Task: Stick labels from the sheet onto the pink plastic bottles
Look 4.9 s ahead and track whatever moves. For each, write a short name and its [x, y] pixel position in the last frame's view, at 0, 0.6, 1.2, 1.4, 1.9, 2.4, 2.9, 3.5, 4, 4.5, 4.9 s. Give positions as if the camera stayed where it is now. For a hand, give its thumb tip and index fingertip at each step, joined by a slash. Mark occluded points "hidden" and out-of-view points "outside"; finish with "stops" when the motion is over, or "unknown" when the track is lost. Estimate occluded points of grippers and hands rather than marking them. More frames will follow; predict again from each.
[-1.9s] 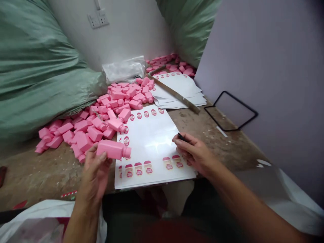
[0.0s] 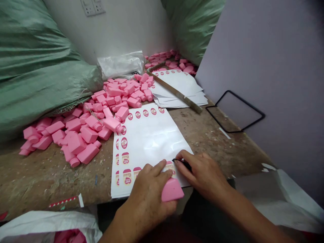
black pen-like knife: [184, 163] [181, 164] hidden hidden hidden hidden hidden [185, 174] [183, 174] [185, 177] [186, 181]
pink plastic bottle: [172, 190] [160, 173] [151, 170] [155, 177] [158, 181] [161, 184] [157, 179] [160, 185] [159, 188] [146, 180] [160, 184]
pink and cream label: [170, 167] [173, 170] [177, 175] [166, 183] [162, 181] [164, 181] [162, 183] [164, 185] [164, 187] [167, 190] [170, 193]
left hand: [173, 201]/[175, 174] [172, 178]/[165, 167] [149, 156]/[151, 151] [139, 156]/[155, 154] [140, 159]/[157, 155] [162, 173]/[160, 160] [159, 173]/[152, 157] [154, 171]/[154, 160] [156, 176]/[151, 164] [135, 170]/[133, 159] [148, 168]/[152, 159]
right hand: [177, 161]/[178, 163] [173, 161]/[179, 163] [180, 163]/[192, 173] [166, 168]/[180, 178] [165, 166]/[176, 176] [165, 167]/[176, 177] [170, 181]/[159, 177] [166, 179]/[172, 183] [165, 179]/[172, 183] unknown

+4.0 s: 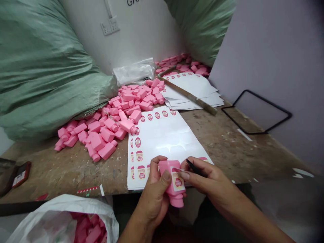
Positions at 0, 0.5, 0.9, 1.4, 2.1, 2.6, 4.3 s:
black pen-like knife: [196, 169] [198, 172] [199, 174] [195, 173] [195, 171] [192, 170] [200, 153]
pink plastic bottle: [173, 181] [161, 173] [173, 179] [176, 180] [175, 178] [174, 179] hidden
pink and cream label: [178, 180] [180, 182] [183, 185] [179, 179] [179, 176] [177, 177] hidden
left hand: [170, 168]/[165, 160] [151, 162]/[148, 155] [162, 163]/[165, 157] [163, 164]/[168, 156] [164, 162]/[167, 156] [177, 175]/[164, 155] [111, 153]/[108, 145]

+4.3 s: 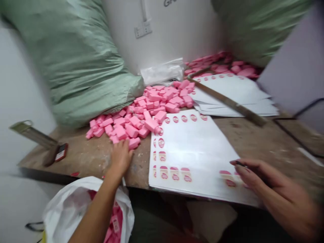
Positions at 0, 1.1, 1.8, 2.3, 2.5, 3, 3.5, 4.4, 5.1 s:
black pen-like knife: [242, 165] [250, 181] [244, 179] [247, 180] [245, 179] [247, 179] hidden hidden [252, 181]
pink plastic bottle: [133, 143] [230, 191] [233, 196] [232, 196] [232, 196] [207, 159] [204, 158] [226, 180] [229, 187]
pink and cream label: [228, 179] [228, 179] [228, 179] [228, 179] [228, 179] [228, 179] [250, 178] [226, 182] [225, 184]
left hand: [133, 148]/[131, 140] [219, 205]/[228, 183] [223, 211]/[233, 182] [222, 209]/[232, 181] [222, 209]/[234, 180] [220, 163]/[206, 160] [212, 159]/[200, 155] [201, 156]/[215, 158] [247, 201]/[220, 167]
right hand: [234, 168]/[230, 165] [241, 176]/[232, 173] [234, 173]/[229, 175] [237, 175]/[232, 176] [236, 173]/[232, 175] [235, 174]/[234, 176] [260, 170]/[278, 189] [233, 170]/[248, 188] [234, 172]/[243, 176]

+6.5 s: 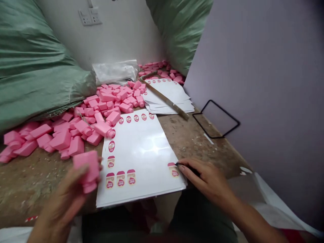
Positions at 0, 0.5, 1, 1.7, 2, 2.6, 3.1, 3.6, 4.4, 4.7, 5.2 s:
black pen-like knife: [188, 168] [188, 167] [187, 170] [182, 168] [184, 168] [182, 169] [184, 171] [180, 172] [202, 169] [198, 169] [178, 174]
pink plastic bottle: [87, 169] [168, 190] [169, 194] [171, 194] [170, 194] [149, 161] [147, 161] [147, 161] [147, 161] [149, 167] [158, 184]
pink and cream label: [173, 169] [173, 169] [173, 169] [173, 169] [173, 169] [173, 169] [173, 169] [168, 173] [179, 174] [175, 176] [160, 189]
left hand: [92, 169]/[95, 160] [163, 200]/[170, 175] [161, 206]/[175, 173] [164, 208]/[174, 172] [163, 209]/[174, 173] [161, 164]/[155, 159] [159, 163]/[153, 158] [159, 162]/[152, 157] [158, 162]/[151, 157] [156, 162]/[152, 151] [141, 159]/[156, 158]
right hand: [181, 166]/[177, 166] [181, 164]/[178, 164] [179, 166]/[176, 167] [175, 166]/[175, 169] [178, 165]/[177, 167] [173, 163]/[181, 171] [175, 171]/[174, 165] [170, 173]/[165, 168] [183, 168]/[183, 171] [179, 172]/[182, 171] [162, 174]/[167, 157]

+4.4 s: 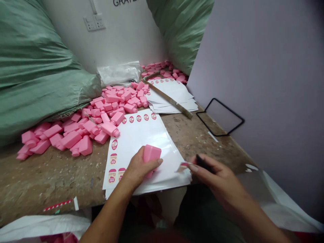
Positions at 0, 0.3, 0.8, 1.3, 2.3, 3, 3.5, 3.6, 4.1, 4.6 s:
black pen-like knife: [205, 164] [201, 164] [181, 168] [178, 166] [179, 165] [174, 163] [149, 167] [148, 166] [161, 164] [159, 167]
pink plastic bottle: [151, 157] [154, 163] [163, 179] [162, 177] [161, 177] [148, 195] hidden hidden hidden hidden
pink plastic bottle: [86, 145] [86, 145] [86, 145] [86, 145] [86, 145] [86, 145] [86, 145] [86, 145] [83, 155] [142, 183]
pink and cream label: [183, 167] [178, 168] [166, 178] [165, 175] [165, 174] [149, 187] hidden hidden hidden hidden
left hand: [162, 158]/[156, 154] [161, 157]/[156, 148] [146, 155]/[160, 154] [147, 157]/[159, 154] [169, 177]/[157, 153] [159, 202]/[148, 174] [82, 161]/[78, 148] [91, 150]/[85, 140] [74, 149]/[77, 145] [145, 192]/[147, 168]
right hand: [186, 163]/[186, 167] [182, 166]/[185, 166] [167, 167]/[171, 153] [166, 165]/[168, 151] [167, 165]/[166, 152] [162, 163]/[170, 168] [148, 170]/[151, 170] [148, 166]/[152, 170] [156, 163]/[155, 164] [154, 164]/[153, 165]

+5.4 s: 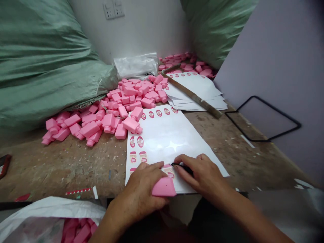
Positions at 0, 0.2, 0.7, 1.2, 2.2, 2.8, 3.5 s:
black pen-like knife: [184, 168] [185, 167] [194, 173] [192, 169] [195, 169] [197, 169] [178, 166]
pink plastic bottle: [164, 187] [164, 187] [147, 160] [148, 160] [171, 180] [173, 189] hidden
pink and cream label: [169, 171] [169, 171] [169, 171] [172, 171] [175, 181] [173, 183] hidden
left hand: [164, 203]/[169, 178] [166, 202]/[168, 177] [157, 160]/[151, 154] [159, 159]/[151, 154] [155, 158]/[169, 155] [188, 188]/[173, 162] [99, 143]/[91, 137]
right hand: [178, 165]/[176, 165] [176, 166]/[174, 163] [177, 173]/[175, 176] [177, 169]/[177, 172] [177, 168]/[179, 175] [180, 165]/[180, 155] [165, 165]/[166, 159]

